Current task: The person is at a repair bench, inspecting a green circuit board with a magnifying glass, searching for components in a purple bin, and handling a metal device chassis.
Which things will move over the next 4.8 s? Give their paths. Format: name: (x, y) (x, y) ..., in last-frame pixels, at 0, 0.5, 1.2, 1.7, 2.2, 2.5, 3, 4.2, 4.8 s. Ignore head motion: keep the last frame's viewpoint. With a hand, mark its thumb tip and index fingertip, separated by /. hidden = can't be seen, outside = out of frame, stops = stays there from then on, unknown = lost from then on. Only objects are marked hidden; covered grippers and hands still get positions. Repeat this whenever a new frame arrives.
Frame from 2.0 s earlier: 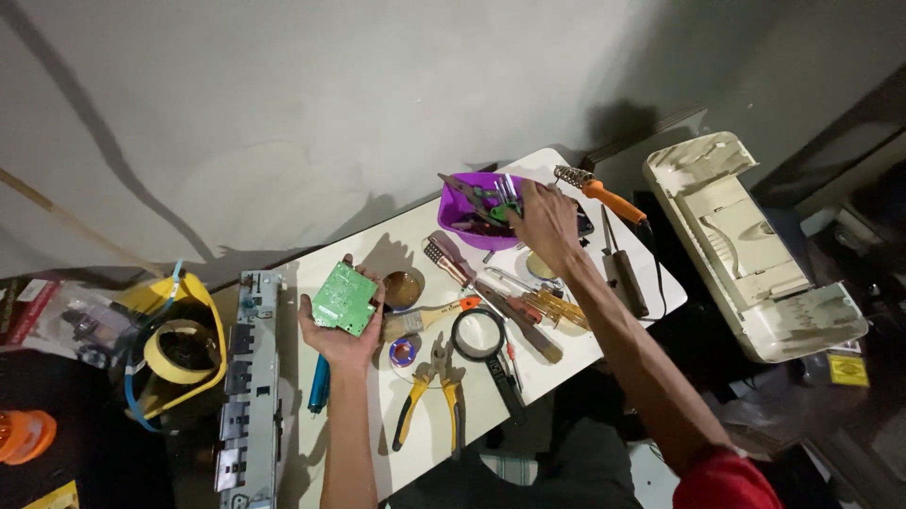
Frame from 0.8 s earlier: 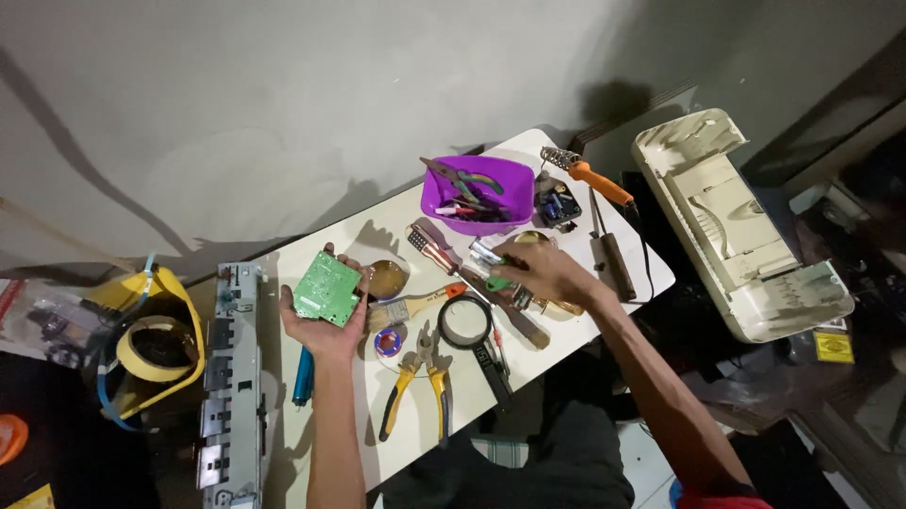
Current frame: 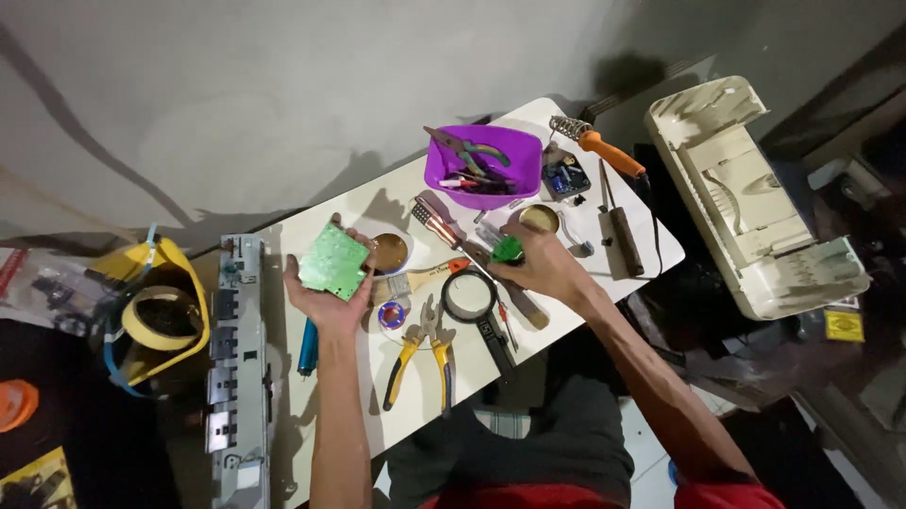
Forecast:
green circuit board: (334, 262) (375, 292) (351, 318) (354, 314) (343, 327) stops
hex key set in green holder: (505, 247) (542, 255) (538, 262) (526, 281) (521, 292) (523, 291) (507, 279) (567, 299) (583, 316)
purple plastic bin: (483, 165) (483, 165) (483, 165) (483, 165) (483, 165) (483, 165) (483, 165) (477, 171) (507, 229)
bunch of tools with green pliers and red pen: (471, 160) (471, 160) (471, 160) (471, 160) (471, 160) (471, 160) (471, 160) (471, 167) (516, 239)
left hand: (291, 249)/(334, 224) (333, 275)/(364, 274) (306, 299)/(327, 293) (394, 302)/(374, 287) (512, 286)/(502, 271) (486, 284)/(485, 266) (483, 265)/(471, 267) (482, 199)/(489, 197) (501, 273)/(498, 277)
right hand: (492, 271)/(497, 237) (540, 251)/(539, 238) (533, 275)/(537, 253) (509, 297)/(528, 254) (508, 313)/(519, 268) (543, 278)/(532, 264) (506, 300)/(506, 281) (556, 313)/(558, 289) (537, 261)/(544, 216)

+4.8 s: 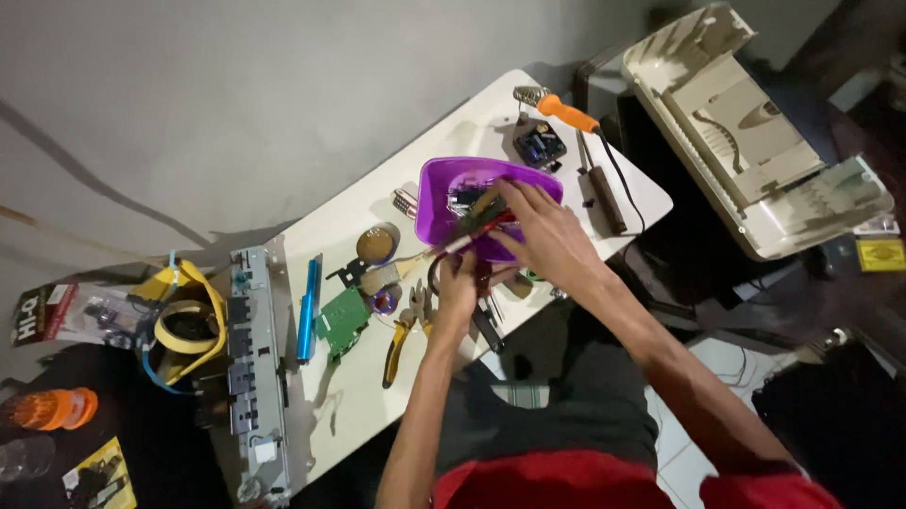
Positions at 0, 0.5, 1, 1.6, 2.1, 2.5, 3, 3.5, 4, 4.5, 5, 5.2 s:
purple plastic bin: (481, 208) (496, 231) (489, 219) (489, 219) (485, 219) (473, 220) (475, 212) (482, 212) (480, 215) (468, 226) stops
bunch of tools with green pliers and red pen: (481, 216) (479, 244) (485, 213) (503, 185) (498, 184) (499, 186) (480, 211) (476, 221) (476, 216) (534, 185) (565, 220) (570, 224)
pile of small metal components: (466, 198) hidden hidden (475, 217) (473, 221) (467, 220) hidden hidden hidden (464, 236) (440, 229) (449, 237)
left hand: (474, 251)/(478, 255) (485, 271)/(485, 292) (466, 250)/(473, 254) (481, 247)/(503, 260) (472, 253)/(489, 261) (475, 242)/(496, 247) (465, 243)/(489, 247) (462, 251)/(483, 258) (462, 252)/(485, 266) (429, 231)/(449, 250) (445, 190)/(449, 200) (452, 196)/(458, 193)
right hand: (494, 234)/(493, 190) (498, 259)/(475, 215) (484, 234)/(493, 207) (491, 202)/(497, 204) (484, 202)/(478, 197) (470, 210)/(491, 182) (469, 243)/(480, 206) (484, 241)/(481, 208) (478, 232)/(480, 192) (504, 205)/(505, 183) (522, 214)/(534, 216) (526, 222)/(539, 233)

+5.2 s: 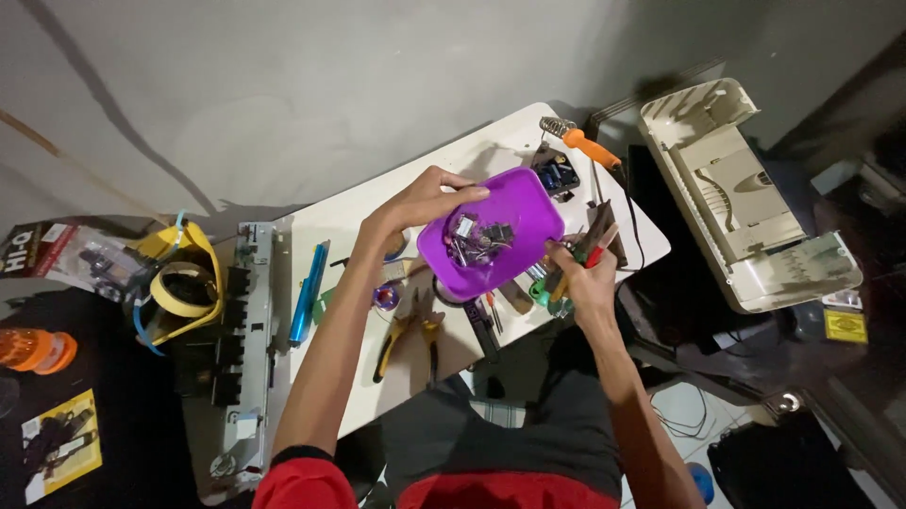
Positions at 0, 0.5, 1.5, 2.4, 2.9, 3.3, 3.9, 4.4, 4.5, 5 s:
purple plastic bin: (490, 233) (490, 236) (496, 238) (498, 241) (491, 243) (491, 243) (489, 248) (498, 243) (498, 245) (484, 260)
bunch of tools with green pliers and red pen: (586, 247) (580, 269) (579, 291) (581, 294) (577, 293) (575, 296) (573, 301) (581, 300) (580, 298) (578, 219)
pile of small metal components: (477, 239) (480, 237) (493, 231) (492, 235) (490, 235) (484, 237) (482, 241) (493, 241) (490, 242) (482, 265)
left hand: (497, 198)/(495, 199) (491, 201)/(491, 192) (494, 287)/(476, 229) (508, 297)/(508, 266) (484, 298)/(480, 230) (478, 295)/(473, 273) (497, 329)/(482, 288) (508, 319)/(516, 284) (499, 305)/(512, 287) (472, 247)/(464, 223)
right hand: (548, 239)/(559, 251) (545, 249)/(552, 258) (551, 280)/(556, 281) (551, 285)/(557, 279) (550, 276)/(553, 272) (545, 282)/(547, 282) (541, 293)/(544, 283) (551, 285)/(551, 291) (550, 285)/(552, 290) (539, 240)/(541, 237)

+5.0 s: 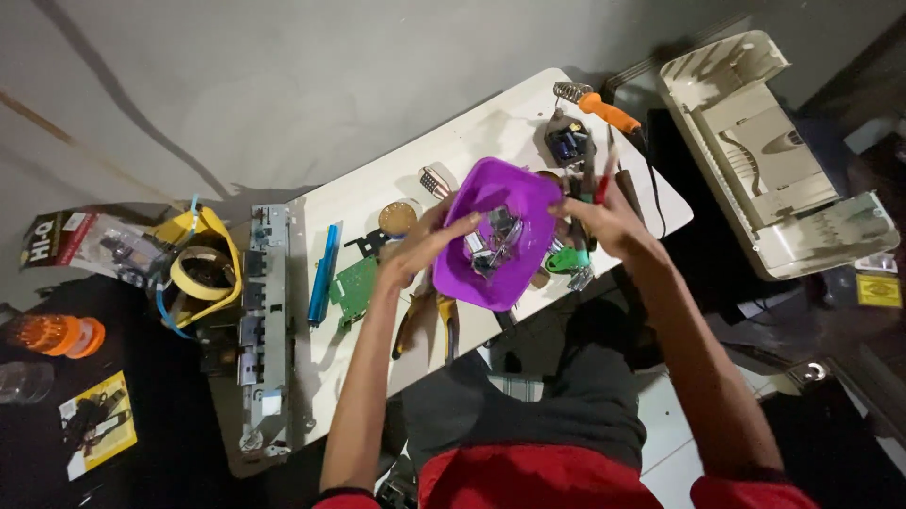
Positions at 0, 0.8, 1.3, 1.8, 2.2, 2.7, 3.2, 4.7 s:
purple plastic bin: (497, 235) (482, 216) (482, 223) (490, 217) (495, 219) (503, 224) (506, 216) (497, 223)
bunch of tools with green pliers and red pen: (593, 188) (599, 181) (584, 192) (575, 194) (577, 190) (573, 189) (571, 186) (560, 195)
pile of small metal components: (494, 240) (489, 214) (492, 217) (504, 210) (506, 211) (499, 217) (502, 210) (495, 219)
left hand: (484, 221)/(475, 197) (457, 221)/(455, 216) (484, 248)/(487, 244) (504, 248)/(494, 245) (539, 275)/(532, 237) (524, 275)/(529, 234) (501, 273)/(501, 235) (499, 279)/(503, 233)
right hand: (553, 212)/(555, 209) (545, 202)/(547, 186) (541, 206)/(546, 193) (555, 195)/(567, 191) (554, 195)/(564, 186) (559, 204)/(576, 189) (554, 200)/(577, 188) (541, 206)/(559, 190)

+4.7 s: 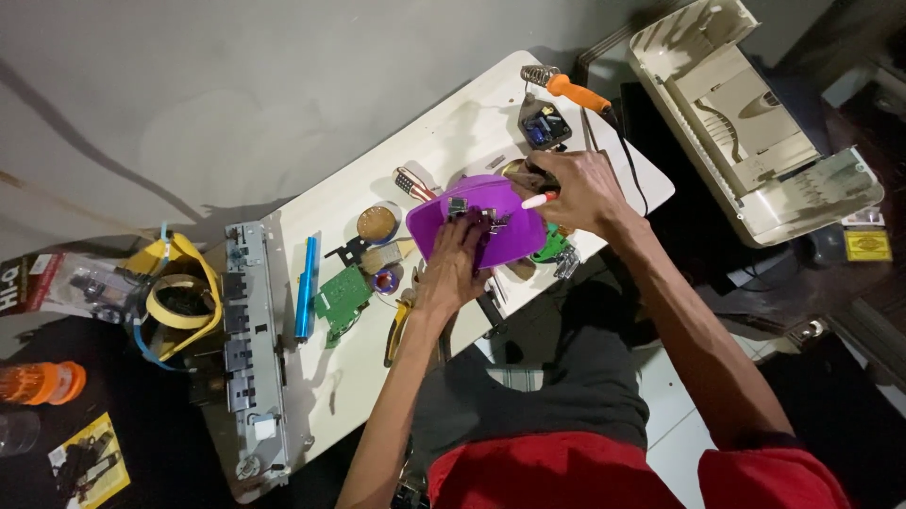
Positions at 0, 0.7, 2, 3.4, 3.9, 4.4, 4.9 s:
left hand: (487, 276)/(485, 230) (486, 248)/(485, 240) (490, 221)/(492, 216) (455, 273)/(459, 245) (456, 276)/(461, 261) (446, 281)/(446, 277) (462, 268)/(463, 264)

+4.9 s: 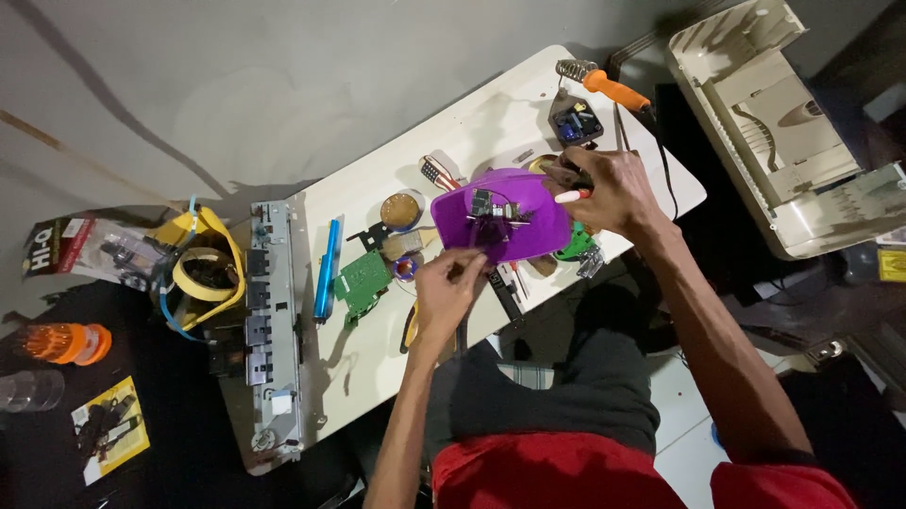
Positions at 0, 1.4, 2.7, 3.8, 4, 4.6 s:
bunch of tools with green pliers and red pen: (569, 181) (568, 190) (566, 207) stops
left hand: (484, 260)/(485, 257) (531, 277)/(528, 241) (532, 283)/(524, 247) (535, 263)/(533, 259) (528, 261)/(531, 252) (492, 234)/(493, 240)

